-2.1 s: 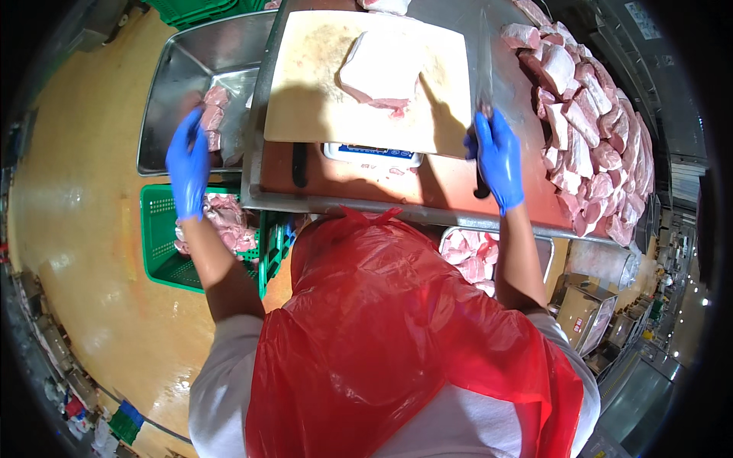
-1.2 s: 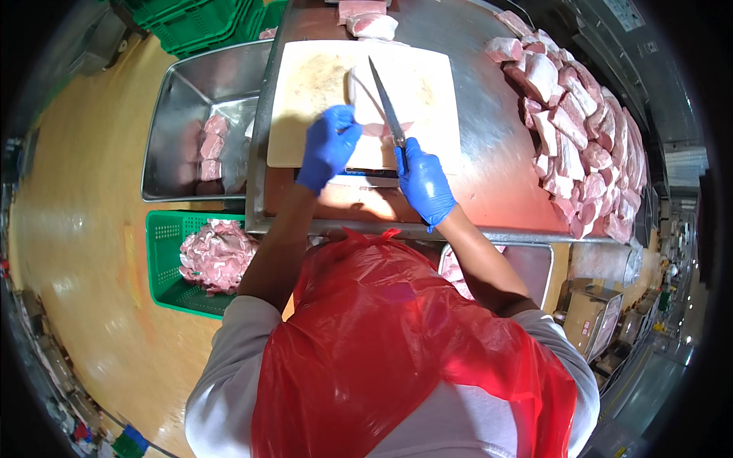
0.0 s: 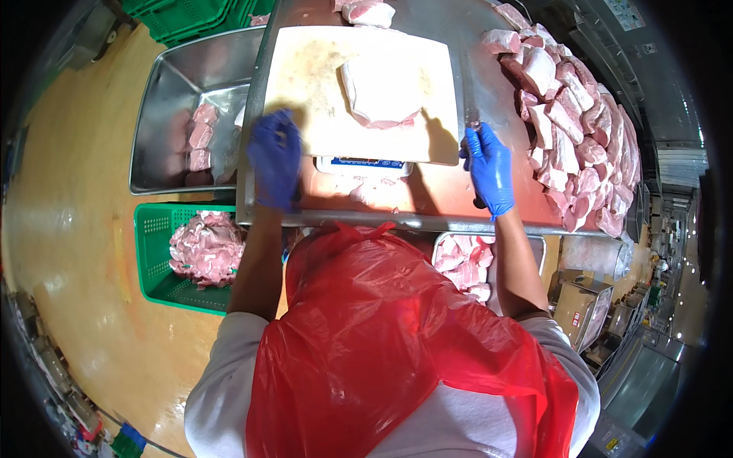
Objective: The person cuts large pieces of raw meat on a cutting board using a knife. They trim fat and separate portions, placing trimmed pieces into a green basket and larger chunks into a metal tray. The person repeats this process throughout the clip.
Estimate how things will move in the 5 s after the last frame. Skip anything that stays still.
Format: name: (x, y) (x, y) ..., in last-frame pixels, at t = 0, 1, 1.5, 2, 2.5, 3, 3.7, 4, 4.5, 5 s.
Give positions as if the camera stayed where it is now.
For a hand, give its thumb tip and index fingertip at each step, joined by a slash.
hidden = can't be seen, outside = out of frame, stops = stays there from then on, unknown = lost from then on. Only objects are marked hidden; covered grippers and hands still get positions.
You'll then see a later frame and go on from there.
black-handled knife: (472, 114) (409, 104) (355, 108) (425, 144) (364, 129) (461, 128) (468, 108) (453, 113) (371, 68) (465, 155)
fat-capped pork chunk: (381, 89) (366, 91) (363, 92) (363, 92) (363, 92) (363, 92) (363, 92) (363, 92) (307, 77) (215, 118)
left hand: (289, 122)/(287, 113) (344, 79)/(345, 60) (335, 149)/(339, 134) (330, 131)/(323, 122) (336, 133)/(331, 140) (187, 233)/(174, 227) (391, 208)/(394, 194) (374, 205)/(371, 200) (196, 237)/(179, 235) (217, 121)/(214, 115)
right hand: (467, 132)/(465, 138) (408, 108)/(402, 116) (373, 125)/(380, 121) (443, 164)/(442, 155) (390, 152)/(389, 137) (463, 146)/(467, 150) (462, 125)/(459, 132) (449, 126)/(444, 135) (373, 54)/(361, 62) (457, 163)/(445, 168)

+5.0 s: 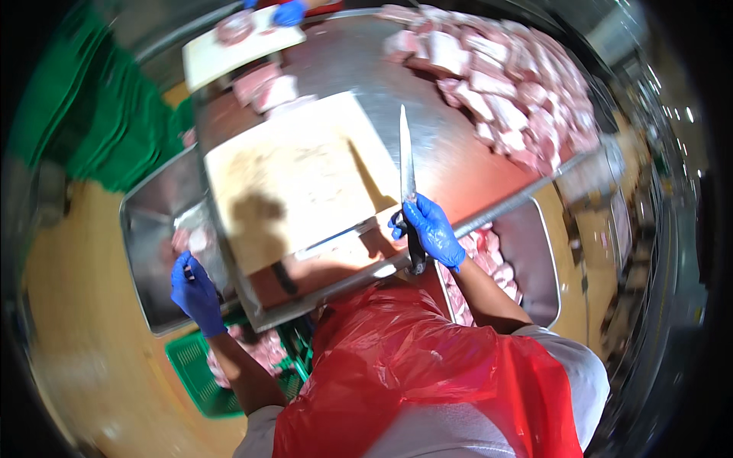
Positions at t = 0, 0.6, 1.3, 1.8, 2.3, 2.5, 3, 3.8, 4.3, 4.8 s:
black-handled knife: (408, 190) (507, 222) (511, 219) (495, 198) (395, 174) (304, 208) (350, 226) (313, 189) (299, 198) (358, 240)
long fat-capped pork loin piece: (447, 53) (452, 51) (416, 70) (303, 131) (272, 188) (272, 188) (272, 188) (270, 177) (289, 193) (289, 193)
left hand: (194, 260)/(189, 255) (445, 82)/(434, 58) (422, 61)/(414, 59) (296, 130)/(299, 125) (264, 239)/(255, 225) (273, 231)/(263, 222) (257, 243)/(254, 242) (249, 162)/(242, 154) (279, 236)/(267, 232) (271, 244)/(268, 248)
right hand: (404, 202)/(397, 211) (502, 227)/(496, 229) (509, 222)/(502, 225) (492, 201)/(487, 205) (397, 191)/(396, 194) (325, 227)/(325, 219) (377, 235)/(372, 225) (310, 193)/(305, 205) (315, 209)/(317, 205) (385, 253)/(374, 239)

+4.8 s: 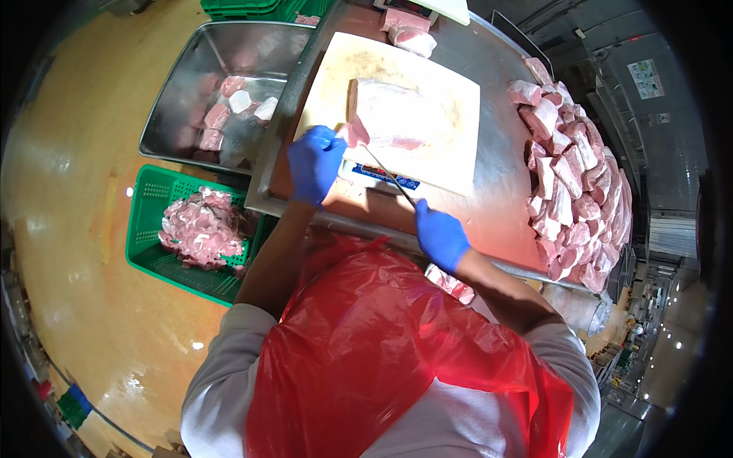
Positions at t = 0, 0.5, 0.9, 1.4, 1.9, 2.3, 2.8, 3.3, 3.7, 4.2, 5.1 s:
black-handled knife: (407, 195) (354, 120) (431, 202) (436, 106) (379, 129) (419, 202) (366, 122) (406, 183) (383, 166) (428, 144) (421, 141)
thin pink meat slice: (352, 133) (342, 137) (262, 184) hidden hidden hidden hidden hidden hidden hidden hidden
thin pink meat slice: hidden hidden hidden hidden hidden hidden (353, 131) (336, 127) (336, 126) hidden hidden
left hand: (338, 139)/(333, 140) (346, 142)/(341, 139) (269, 174)/(259, 174) (359, 100)/(362, 90) (351, 131)/(349, 126) (328, 122)/(324, 111) (351, 127)/(343, 123) (305, 137)/(300, 125) (339, 131)/(325, 127) (347, 144)/(348, 123) (388, 152)/(388, 144)
right hand: (420, 221)/(420, 204) (368, 152)/(373, 141) (441, 223)/(444, 219) (432, 105)/(425, 108) (381, 153)/(389, 149) (431, 221)/(434, 213) (381, 157)/(384, 149) (417, 212)/(419, 201) (392, 191)/(397, 182) (436, 161)/(438, 160) (435, 160)/(437, 153)

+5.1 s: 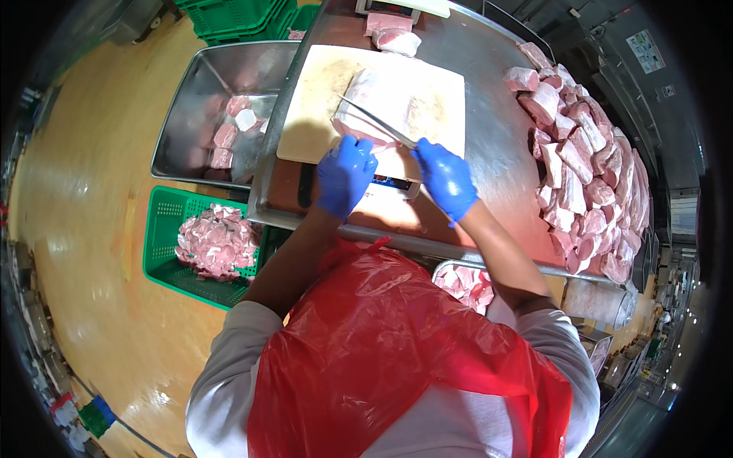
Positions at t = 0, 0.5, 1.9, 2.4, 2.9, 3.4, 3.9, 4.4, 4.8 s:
black-handled knife: (404, 140) (381, 123) (411, 120) (377, 116) (435, 195) (367, 124) (477, 174) (442, 111) (383, 127)
long fat-capped pork loin piece: (376, 106) (376, 106) (375, 105) (388, 108) stops
left hand: (371, 155)/(369, 146) (367, 162)/(372, 153) (374, 75)/(369, 74) (358, 128)/(352, 120) (336, 130)/(332, 133) (362, 130)/(350, 131) (217, 201)/(215, 189) (369, 106)/(371, 88) (348, 131)/(353, 115)
right hand: (420, 158)/(422, 151) (390, 144)/(395, 135) (407, 116)/(396, 123) (379, 131)/(388, 129) (446, 207)/(450, 202) (387, 147)/(390, 140) (472, 192)/(473, 195) (435, 111)/(428, 117) (382, 140)/(390, 141)

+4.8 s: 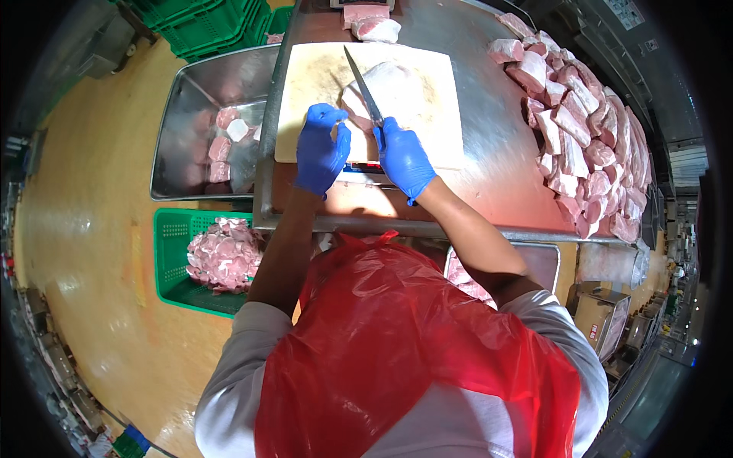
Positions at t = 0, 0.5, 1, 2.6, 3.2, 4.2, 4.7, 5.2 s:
black-handled knife: (376, 116) (430, 174) (352, 103) (395, 138) (391, 128) (463, 159) (388, 129) (464, 163)
left hand: (342, 125)/(344, 108) (337, 119)/(329, 106) (346, 112)/(331, 107) (335, 159)/(338, 147) (364, 136)/(361, 138) (410, 109)/(408, 71) (392, 107)/(421, 79) (376, 107)/(378, 93)
right hand: (377, 128)/(386, 128) (438, 193)/(444, 187) (365, 131)/(369, 126) (413, 152)/(412, 143) (409, 147)/(410, 140) (478, 164)/(475, 160) (403, 147)/(400, 134) (479, 176)/(481, 170)

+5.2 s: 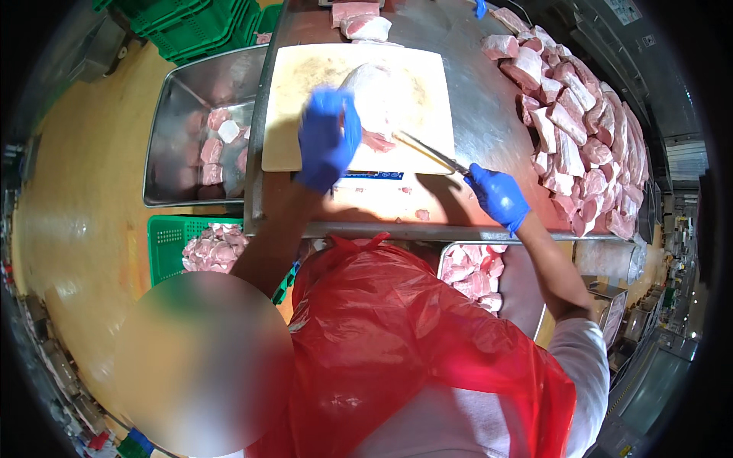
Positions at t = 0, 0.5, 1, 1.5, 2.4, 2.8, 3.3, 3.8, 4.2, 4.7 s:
black-handled knife: (455, 166) (457, 121) (434, 104) (435, 72) (523, 265) (524, 262) (525, 258) (516, 269) (531, 257) (525, 248)
long fat-capped pork loin piece: (376, 101) (376, 101) (366, 103) (196, 126) hidden hidden hidden hidden hidden hidden
broad pork slab: (567, 155) (567, 155) (567, 155) (567, 155) (567, 155) (568, 163) (570, 161) (554, 141) (515, 140) (529, 136)
left hand: (361, 114)/(363, 99) (270, 191)/(265, 183) (211, 288)/(205, 277) (207, 186)/(205, 172) (544, 146)/(565, 146) (555, 163)/(578, 164) (562, 176)/(575, 162) (541, 164)/(552, 151) (513, 159)/(523, 134) (517, 102)/(525, 104)
right hand: (470, 180)/(472, 173) (454, 137)/(452, 144) (426, 99)/(415, 106) (430, 78)/(410, 79) (517, 267)/(511, 266) (520, 263)/(514, 260) (520, 260)/(514, 259) (513, 270)/(507, 268) (527, 257)/(520, 256) (522, 250)/(514, 249)

